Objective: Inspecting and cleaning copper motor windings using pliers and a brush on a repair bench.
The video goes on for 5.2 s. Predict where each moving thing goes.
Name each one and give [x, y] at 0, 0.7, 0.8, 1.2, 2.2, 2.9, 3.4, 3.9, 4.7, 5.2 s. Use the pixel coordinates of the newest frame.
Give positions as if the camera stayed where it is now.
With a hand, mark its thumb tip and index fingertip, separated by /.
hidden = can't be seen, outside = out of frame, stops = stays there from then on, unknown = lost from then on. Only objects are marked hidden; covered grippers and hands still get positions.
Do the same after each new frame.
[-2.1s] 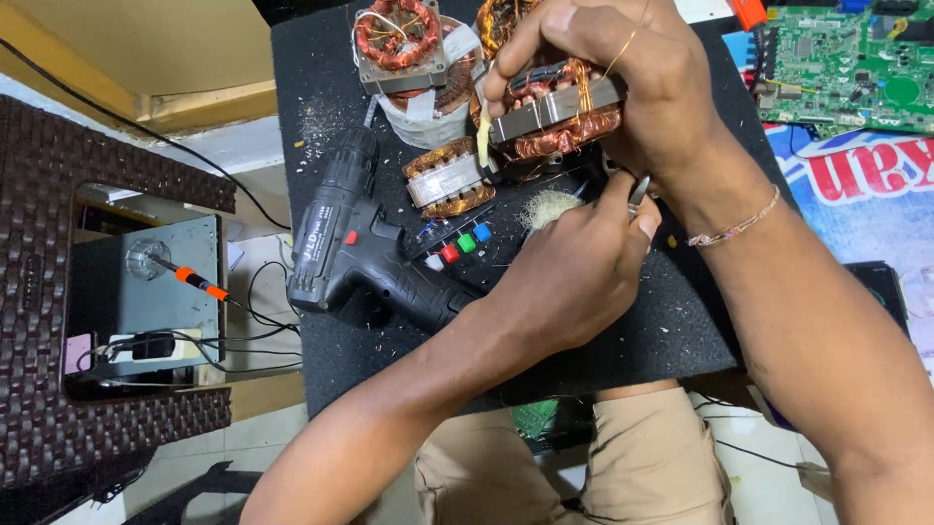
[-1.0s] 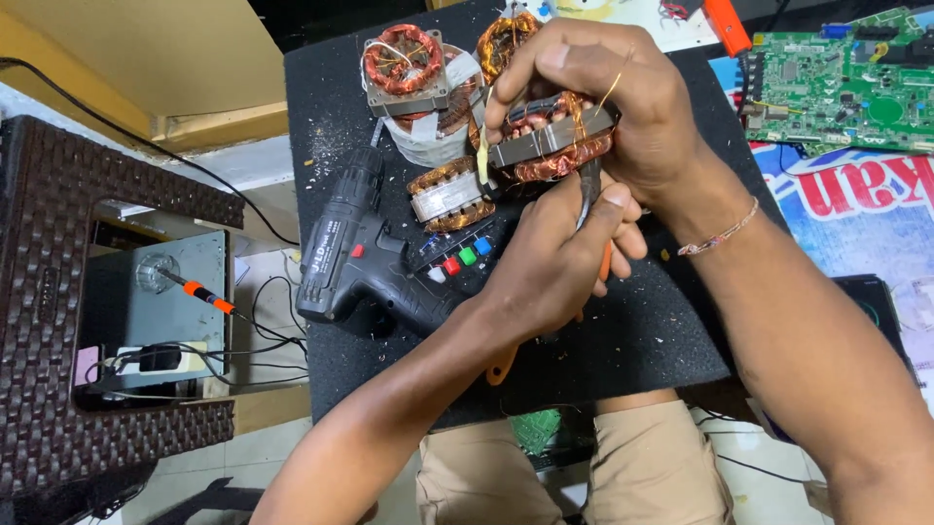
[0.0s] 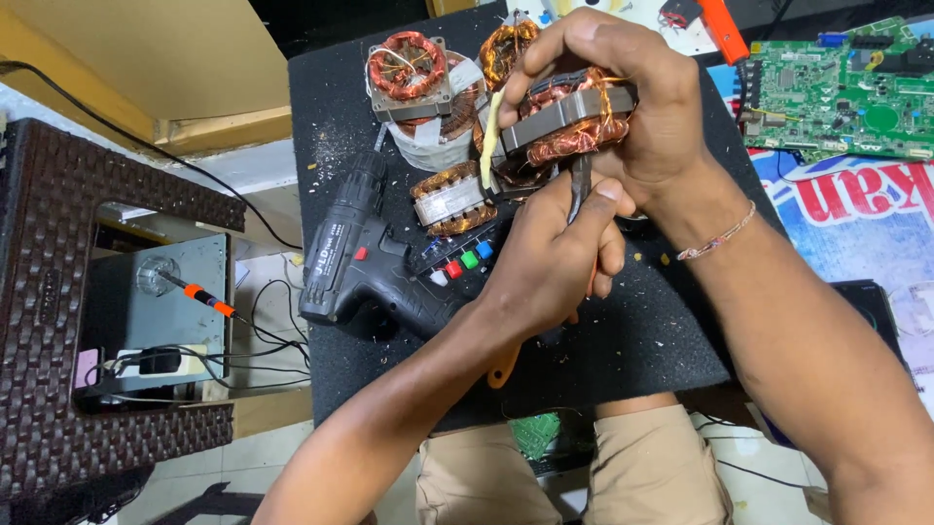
copper-wound motor stator with yellow lead sleeve: [569, 115] [577, 92] [572, 101] [574, 97] [569, 112] [573, 112] [570, 117] [567, 118] [564, 120] [561, 125]
left hand: [608, 188]/[625, 214] [603, 197]/[592, 208] [604, 199]/[604, 215] [607, 191]/[621, 207] [606, 194]/[620, 205] [610, 192]/[622, 206] [608, 193]/[618, 210] [610, 198]/[615, 212] [612, 196]/[619, 213] [615, 199]/[620, 222]
right hand: [587, 37]/[531, 59] [612, 9]/[561, 41] [605, 15]/[547, 46] [611, 7]/[554, 41] [599, 25]/[542, 65] [596, 27]/[544, 66] [589, 31]/[542, 66] [587, 33]/[539, 71] [585, 32]/[537, 72] [579, 40]/[524, 83]

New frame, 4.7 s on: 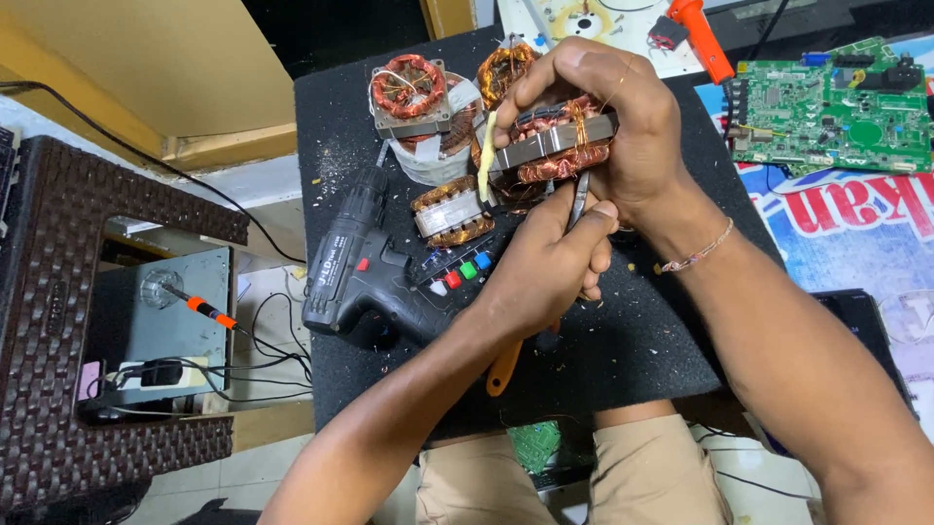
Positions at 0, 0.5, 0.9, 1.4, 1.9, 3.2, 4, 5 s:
copper-wound motor stator with yellow lead sleeve: [556, 141] [553, 146] [547, 161] [546, 158] [545, 157] [585, 88] [567, 68] [547, 104]
orange-handled cutting pliers: [576, 213] [583, 214] [587, 219] [588, 218] [588, 218] [560, 203] stops
left hand: [604, 212]/[611, 228] [606, 214]/[612, 236] [607, 221]/[604, 242] [605, 219]/[608, 236] [608, 221]/[606, 237] [581, 230]/[602, 201] [595, 195]/[605, 188] [580, 182]/[596, 208]
right hand: [573, 63]/[530, 99] [567, 71]/[518, 108] [549, 87]/[507, 125] [553, 83]/[507, 123] [553, 82]/[510, 120] [628, 15]/[573, 27] [570, 45]/[548, 16] [565, 51]/[520, 37]

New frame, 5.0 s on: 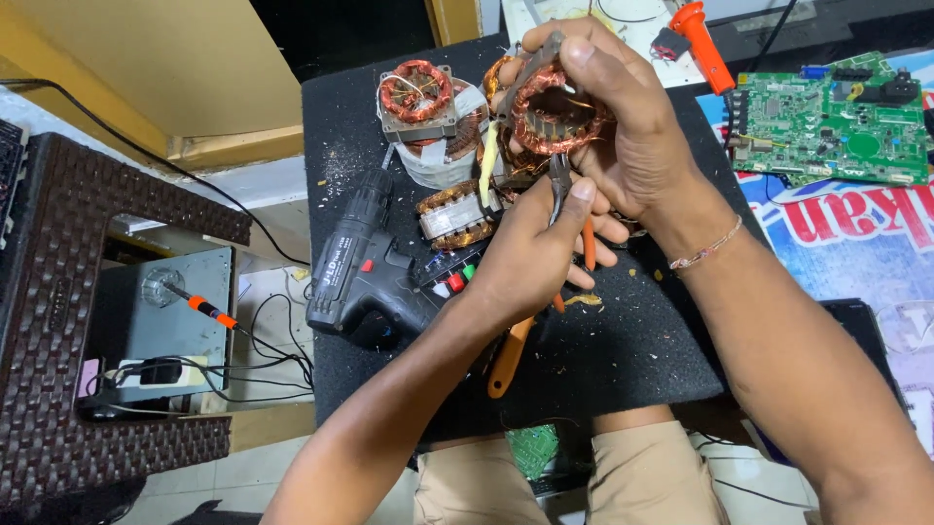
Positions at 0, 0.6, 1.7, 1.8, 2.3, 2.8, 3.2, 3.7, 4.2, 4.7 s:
copper-wound motor stator with yellow lead sleeve: [555, 105] [552, 115] [549, 119] [550, 119] [550, 120] [557, 119] [566, 115] [559, 121] [557, 133] [555, 123]
left hand: [584, 183]/[600, 210] [582, 186]/[589, 223] [595, 198]/[589, 224] [597, 201]/[586, 221] [599, 200]/[585, 229] [601, 236]/[571, 240] [579, 242]/[559, 246] [594, 242]/[562, 247] [578, 248]/[560, 252] [571, 243]/[558, 247]
right hand: [572, 54]/[529, 40] [558, 72]/[527, 51] [556, 71]/[525, 57] [559, 70]/[529, 54] [554, 74]/[523, 57] [563, 74]/[533, 56] [561, 98]/[530, 68] [571, 94]/[525, 72] [568, 83]/[528, 79] [564, 50]/[533, 58]

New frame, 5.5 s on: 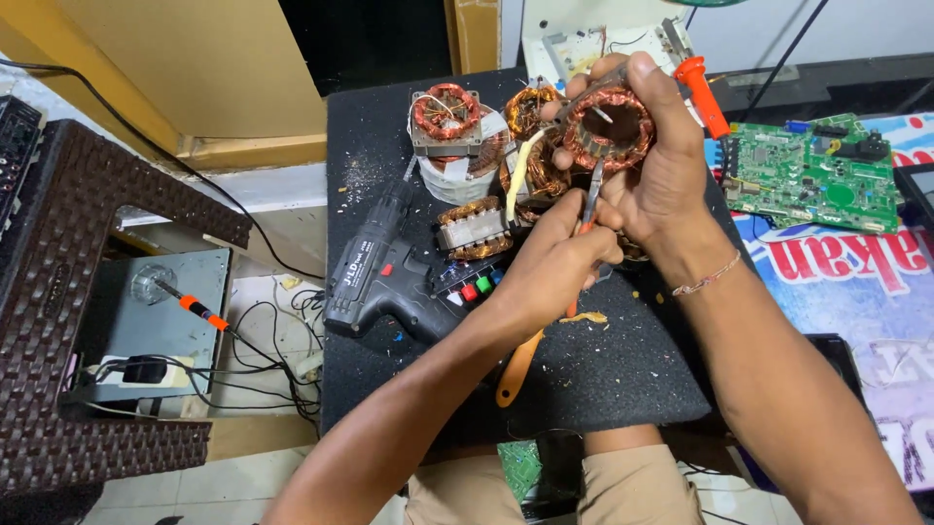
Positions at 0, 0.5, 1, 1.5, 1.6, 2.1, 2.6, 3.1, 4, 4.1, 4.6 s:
copper-wound motor stator with yellow lead sleeve: [606, 127] [612, 131] [616, 128] [606, 135] [607, 137] [630, 148] [632, 146] [630, 136] [643, 127] [646, 124] [664, 118]
orange-handled cutting pliers: [590, 209] [587, 213] [583, 208] [583, 219] [582, 217] [592, 221] [594, 216] [595, 212] [607, 217] [610, 216] [621, 210]
left hand: [610, 245]/[614, 230] [610, 205]/[624, 228] [600, 223]/[613, 222] [607, 214]/[600, 256] [615, 216]/[615, 245] [605, 239]/[587, 261] [586, 237]/[588, 257] [607, 235]/[588, 250] [622, 201]/[659, 228] [623, 194]/[668, 226] [631, 186]/[688, 223]
right hand: [645, 64]/[601, 67] [648, 75]/[607, 73] [603, 116]/[591, 92] [627, 109]/[596, 92] [641, 102]/[598, 83] [651, 104]/[609, 100] [662, 86]/[619, 89] [659, 79]/[600, 86] [687, 69]/[652, 76] [694, 64]/[659, 73] [709, 56]/[680, 64]

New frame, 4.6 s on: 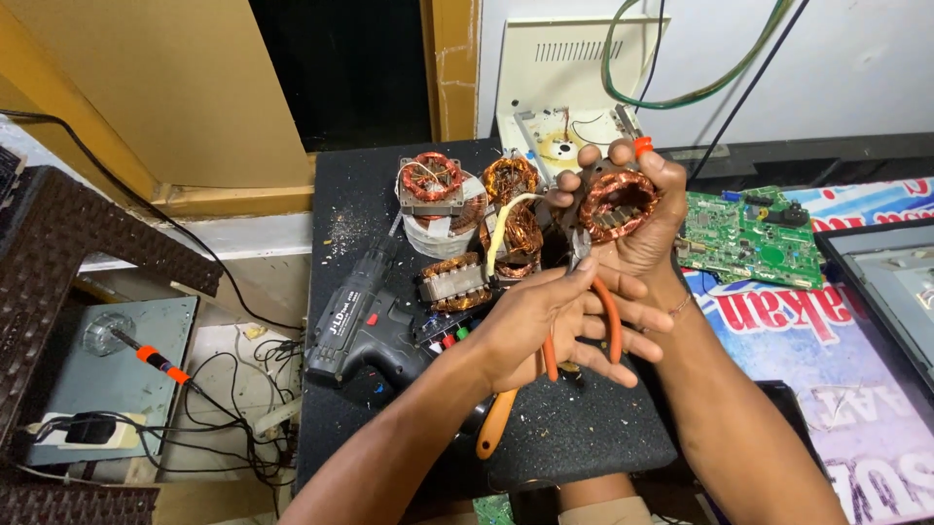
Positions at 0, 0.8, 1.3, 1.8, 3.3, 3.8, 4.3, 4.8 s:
copper-wound motor stator with yellow lead sleeve: [614, 201] [616, 207] [622, 205] [619, 209] [603, 206] [604, 208] [592, 208] [598, 200]
orange-handled cutting pliers: [582, 277] [591, 286] [594, 286] [588, 288] [568, 279] [569, 280] [559, 279] [569, 271]
left hand: [590, 258]/[639, 290] [595, 262]/[649, 304] [598, 270]/[649, 313] [593, 270]/[637, 321] [603, 272]/[586, 316] [608, 271]/[575, 321] [600, 266]/[562, 322] [588, 257]/[592, 309]
right hand: [648, 155]/[625, 159] [652, 158]/[629, 162] [660, 159]/[634, 161] [656, 161]/[631, 163] [634, 162]/[587, 154] [636, 163]/[587, 154] [629, 165]/[584, 153] [631, 153]/[583, 146]

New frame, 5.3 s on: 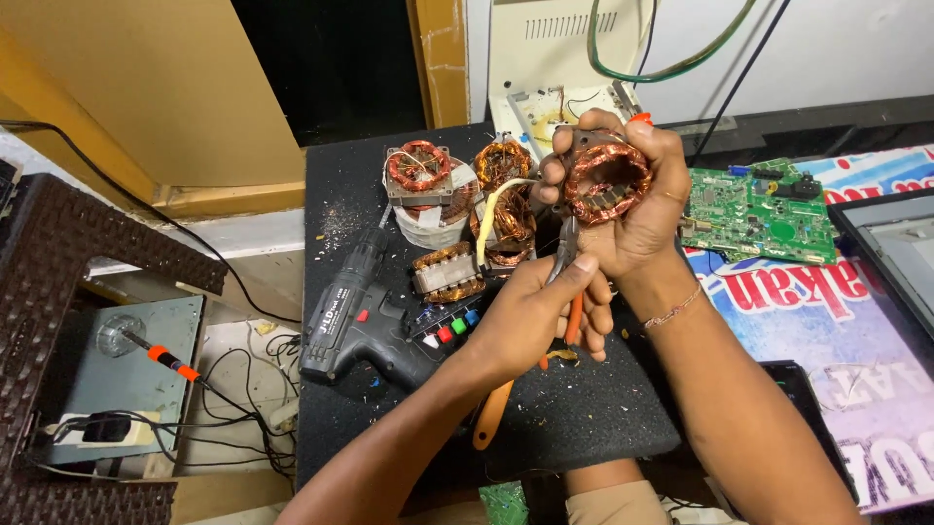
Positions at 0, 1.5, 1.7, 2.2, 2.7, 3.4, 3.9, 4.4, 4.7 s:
copper-wound motor stator with yellow lead sleeve: [604, 176] [554, 209] [551, 211] [546, 216] [539, 221] [528, 230] [530, 229] [533, 226] [542, 212]
orange-handled cutting pliers: [565, 265] [569, 280] [570, 279] [574, 282] [575, 288] [581, 295] [579, 295] [576, 290] [568, 279]
left hand: [586, 254]/[605, 300] [603, 274]/[599, 299] [604, 275]/[596, 300] [603, 281]/[591, 306] [603, 290]/[587, 313] [606, 298]/[588, 311] [604, 291]/[588, 309] [605, 295]/[590, 318] [592, 279]/[600, 312]
right hand: [640, 123]/[587, 118] [567, 167]/[527, 165] [566, 169]/[525, 168] [553, 171]/[513, 171] [542, 181]/[503, 180] [519, 209]/[483, 197] [534, 204]/[496, 196] [532, 192]/[492, 184] [551, 166]/[510, 167]

